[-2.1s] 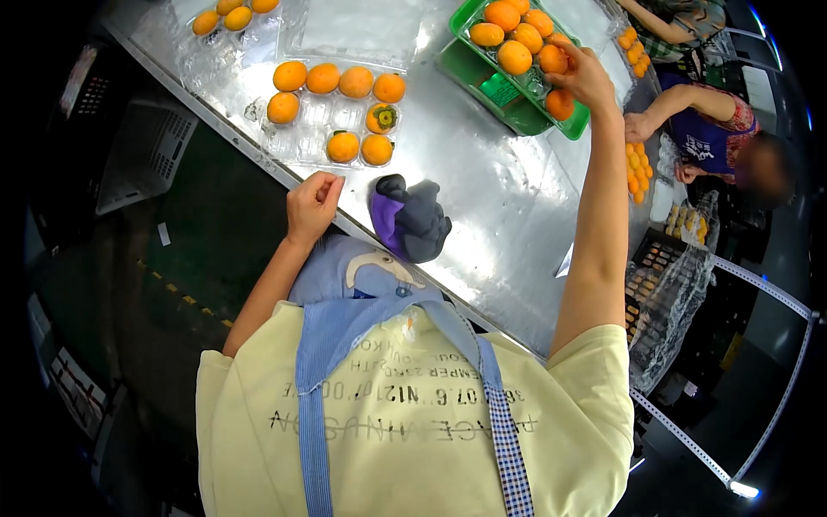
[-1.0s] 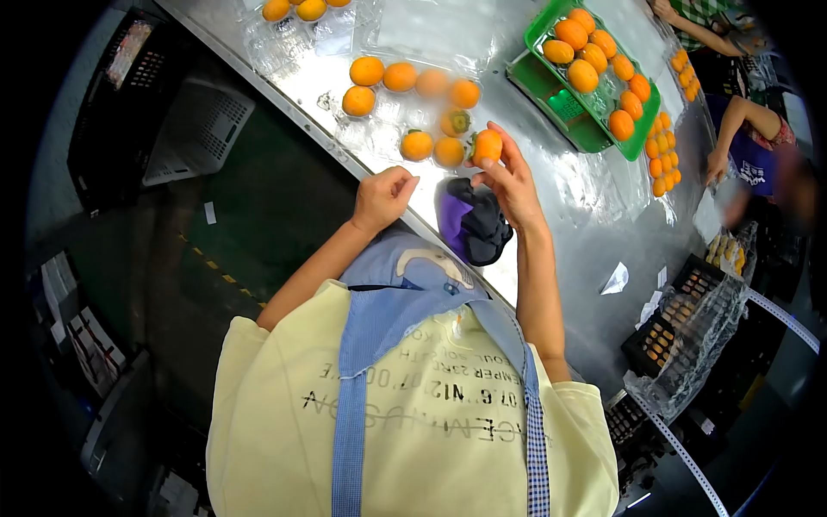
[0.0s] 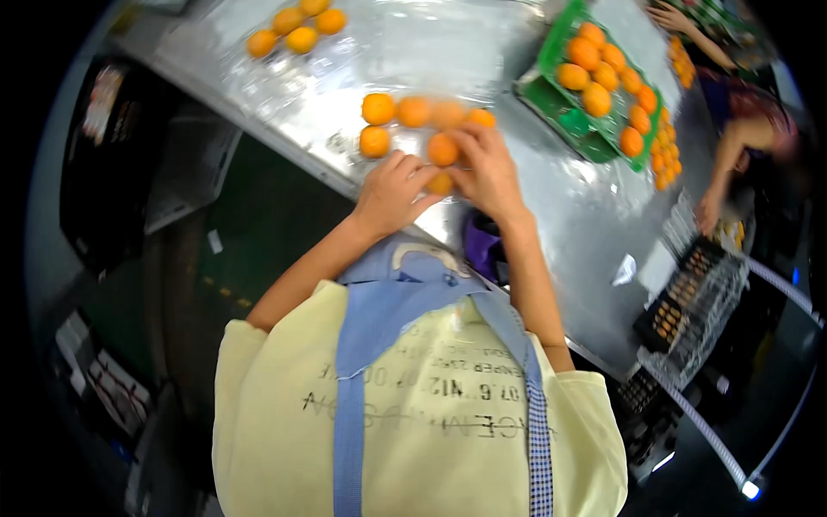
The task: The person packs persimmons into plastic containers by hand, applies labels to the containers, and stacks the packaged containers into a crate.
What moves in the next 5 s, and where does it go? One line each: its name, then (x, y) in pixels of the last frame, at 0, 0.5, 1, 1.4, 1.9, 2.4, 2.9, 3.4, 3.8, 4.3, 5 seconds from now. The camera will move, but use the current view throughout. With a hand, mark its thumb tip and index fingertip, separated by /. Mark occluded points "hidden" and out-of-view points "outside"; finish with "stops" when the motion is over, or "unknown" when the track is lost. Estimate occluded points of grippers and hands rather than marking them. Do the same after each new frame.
yellow-orange persimmon: (439, 182) (446, 185) (440, 183) (427, 191) (439, 187) (440, 194) (428, 196) (448, 186) (455, 182) (465, 172) (466, 188)
yellow-orange persimmon: (470, 184) (470, 183) (475, 188) (481, 190) (487, 189) (490, 185) (512, 181) (633, 105) (623, 98) stops
left hand: (435, 197)/(437, 173) (442, 200)/(453, 178) (432, 181)/(441, 167) (413, 177)/(444, 164) (426, 182)/(453, 164) (441, 192)/(457, 177) (439, 171)/(446, 183) (443, 163)/(471, 160) (452, 175)/(466, 164) (450, 168)/(465, 151) (460, 194)/(463, 169)
right hand: (458, 165)/(457, 134) (467, 204)/(479, 168) (471, 207)/(488, 180) (472, 212)/(498, 173) (478, 209)/(498, 176) (482, 201)/(506, 172) (496, 195)/(529, 169) (630, 118)/(648, 102) (628, 112)/(639, 88) (504, 170)/(505, 145) (468, 207)/(480, 167)

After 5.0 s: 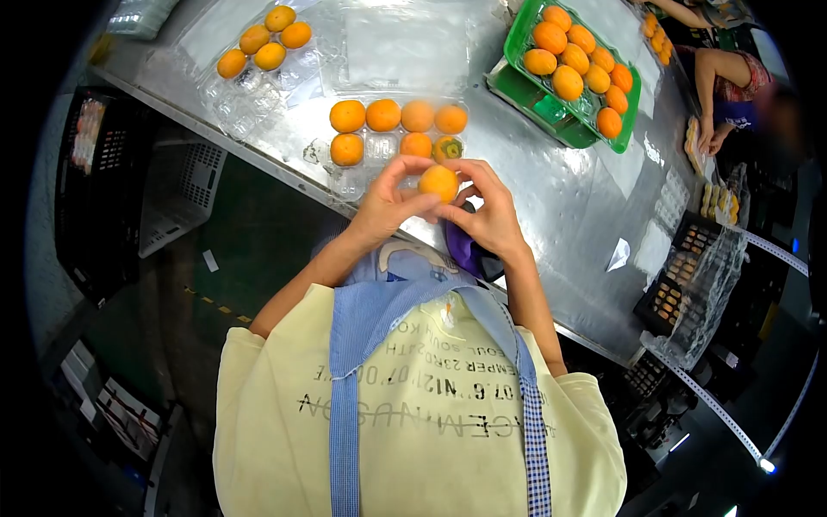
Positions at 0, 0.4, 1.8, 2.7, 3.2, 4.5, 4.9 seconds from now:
yellow-orange persimmon: (438, 185) (435, 183) (595, 102) stops
left hand: (431, 192)/(433, 166) (413, 169)/(438, 172) (400, 169)/(410, 168) (399, 176)/(406, 172) (394, 176)/(401, 170) (409, 170)/(414, 164) (403, 164)/(408, 158)
right hand: (440, 204)/(449, 162) (450, 195)/(452, 164) (586, 106)/(609, 99) (607, 131)/(619, 124) (582, 109)/(599, 94) (600, 50)/(614, 46) (580, 41)/(596, 32)

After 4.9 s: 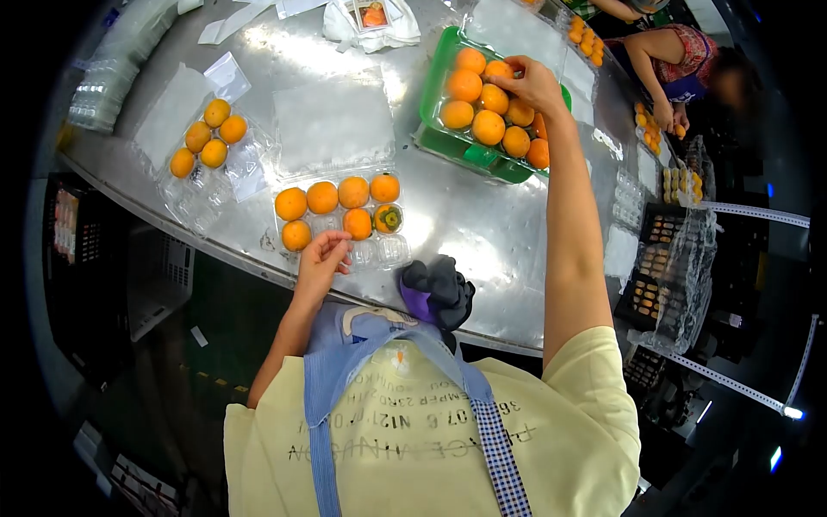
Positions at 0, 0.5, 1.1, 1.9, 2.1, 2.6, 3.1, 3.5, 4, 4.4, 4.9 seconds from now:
orange persimmon: (499, 72) (408, 216) (391, 250) stops
small persimmon with green calyx: (388, 218) (388, 218) (385, 218) (381, 223) (390, 214) (506, 67) (497, 76) stops
left hand: (345, 244)/(349, 237) (301, 231)/(305, 224) (317, 237)/(320, 231) (376, 234)/(366, 214) (356, 221)/(369, 213) (349, 227)/(357, 223) (344, 231)/(349, 227) (336, 240)/(342, 235) (332, 254)/(339, 248) (340, 246)/(345, 241) (339, 243)/(344, 236)
right hand: (495, 78)/(512, 62) (406, 231)/(420, 197) (392, 220)/(393, 208) (383, 250)/(391, 210) (389, 232)/(396, 200) (502, 75)/(517, 64) (503, 81)/(509, 66) (545, 145)/(547, 137) (556, 182)/(555, 174) (536, 157)/(542, 144) (487, 104)/(500, 86)

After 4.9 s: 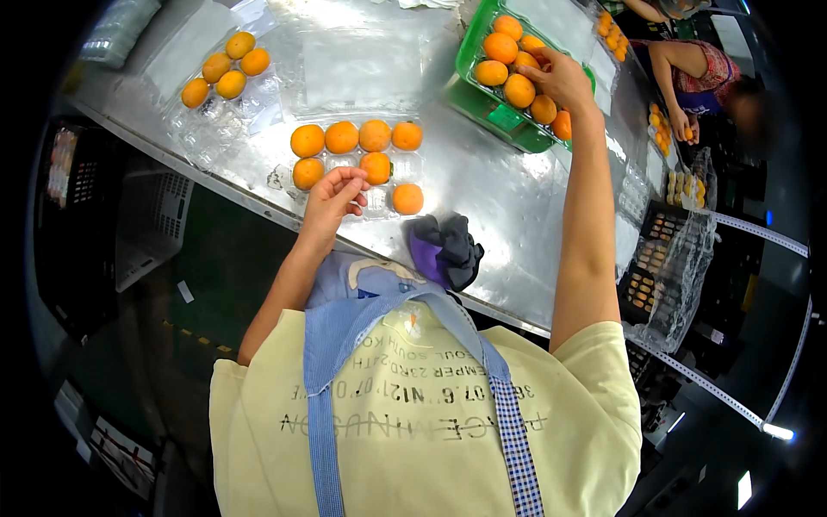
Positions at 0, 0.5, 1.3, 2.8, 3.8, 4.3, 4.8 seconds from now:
orange persimmon: (341, 137) (341, 137) (341, 137) (341, 137) (410, 167) stops
large deep orange persimmon: (500, 48) (500, 48) (500, 46) (375, 201) stops
right hand: (521, 68)/(535, 56) (522, 67)/(533, 53) (493, 54)/(514, 36) (361, 184)/(366, 147) (407, 183)/(416, 153) (402, 206)/(415, 184) (408, 139)/(419, 118)

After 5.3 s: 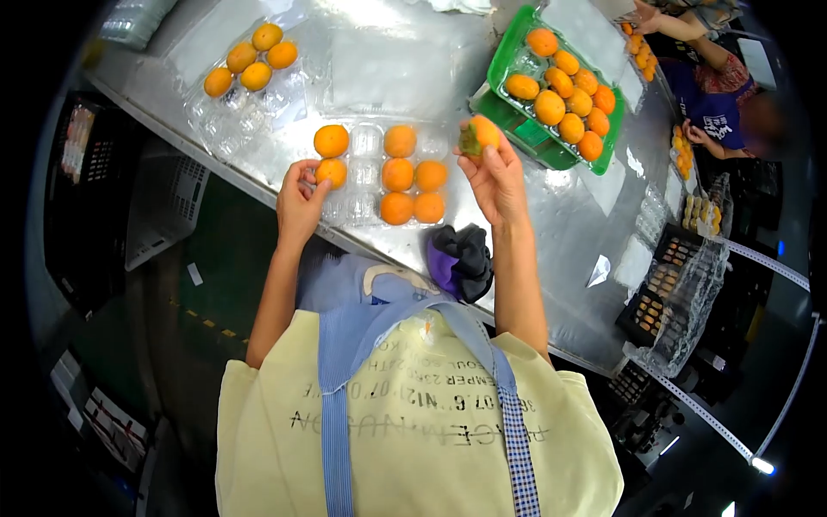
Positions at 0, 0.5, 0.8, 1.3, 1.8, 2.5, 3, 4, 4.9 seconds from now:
orange persimmon: (479, 136) (540, 57) (534, 59) (533, 62) (533, 62) (533, 62) (533, 62) (533, 62) hidden
purple and dark gray cloth: (459, 261) (459, 261) (459, 261) (459, 261) (459, 261) (450, 260) (487, 279) (493, 248) (493, 248)
left hand: (328, 185)/(318, 166) (328, 185)/(317, 165) (328, 184)/(317, 164) (328, 185)/(318, 166) (325, 193)/(312, 175) (417, 255)/(412, 238) (497, 287)/(495, 278) (510, 18)/(499, 16) (538, 59)/(511, 49)
right hand: (489, 146)/(479, 118) (532, 67)/(549, 44) (527, 70)/(545, 47) (565, 66)/(575, 58) (531, 105)/(540, 93) (471, 283)/(463, 271) (520, 267)/(509, 268) (646, 76)/(619, 73) (620, 126)/(606, 116)

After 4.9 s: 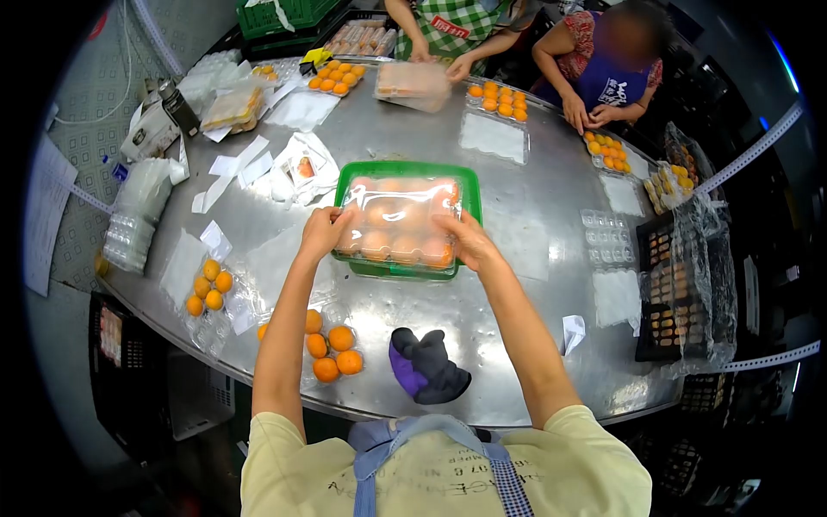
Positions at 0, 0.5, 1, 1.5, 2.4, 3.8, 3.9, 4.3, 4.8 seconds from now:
clear plastic clamshell of persimmons: (406, 221) (450, 283) (508, 351) (520, 357) stops
left hand: (352, 214)/(341, 215) (393, 280)/(375, 252) (484, 343)/(475, 333) (477, 373)/(466, 375) (471, 376)/(459, 373) (480, 376)/(480, 374) (479, 375)/(479, 373) (476, 374)/(475, 372) (464, 350)/(457, 350)
right hand: (438, 217)/(439, 212) (507, 293)/(501, 268) (542, 362)/(541, 353) (559, 377)/(555, 376) (544, 391)/(535, 392) (525, 390)/(521, 392) (522, 389)/(518, 393) (516, 388)/(515, 392) (556, 379)/(550, 385)

